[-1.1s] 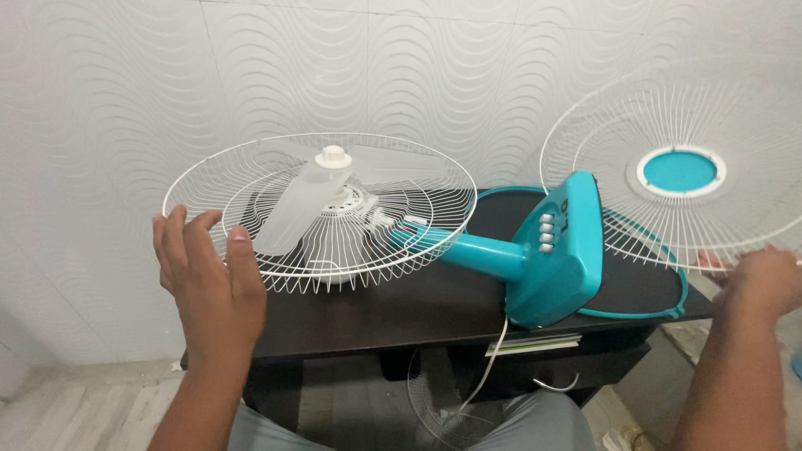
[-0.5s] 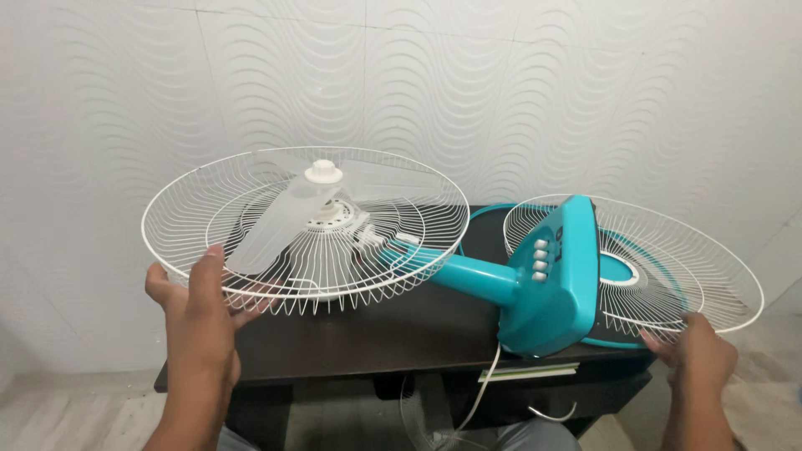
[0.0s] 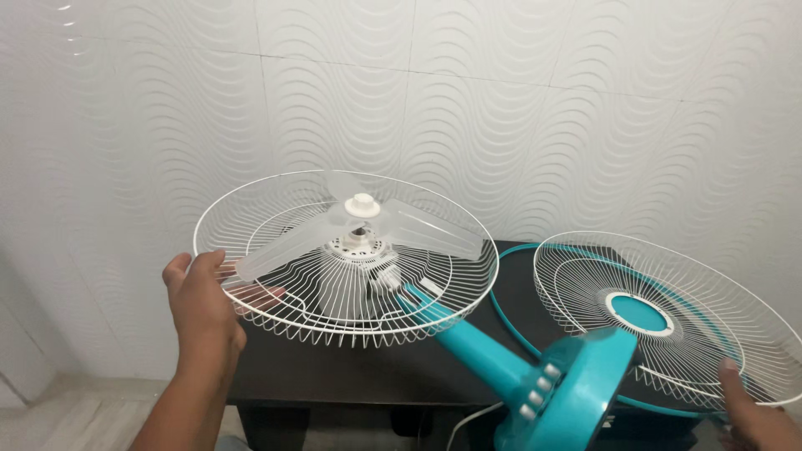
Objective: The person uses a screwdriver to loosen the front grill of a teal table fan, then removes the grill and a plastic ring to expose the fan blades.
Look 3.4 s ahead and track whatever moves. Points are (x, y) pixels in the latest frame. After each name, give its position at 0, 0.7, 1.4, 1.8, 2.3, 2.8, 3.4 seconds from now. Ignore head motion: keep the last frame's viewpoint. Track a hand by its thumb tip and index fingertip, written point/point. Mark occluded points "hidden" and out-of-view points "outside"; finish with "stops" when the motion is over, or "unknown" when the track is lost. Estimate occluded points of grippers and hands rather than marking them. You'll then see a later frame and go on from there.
teal table fan: (399, 288) (401, 300) (370, 296) (352, 286) (331, 301) (353, 252) (356, 246)
white wire front grill with teal center: (649, 316) (625, 320) stops
yellow-handled screwdriver: hidden (548, 431) (380, 395) (336, 378) (463, 327) (448, 312) (505, 361)
left hand: (215, 254)/(188, 254) (312, 158)/(306, 159) (317, 315)/(288, 255) (318, 415)/(195, 404) (201, 431)/(155, 388) (217, 278)/(196, 271) (174, 316)/(124, 290)
right hand: (714, 376)/(740, 405) outside/(539, 435) outside/(354, 439) outside/(312, 415) (432, 366)/(444, 336) (417, 340)/(431, 333) (483, 398)/(471, 383)

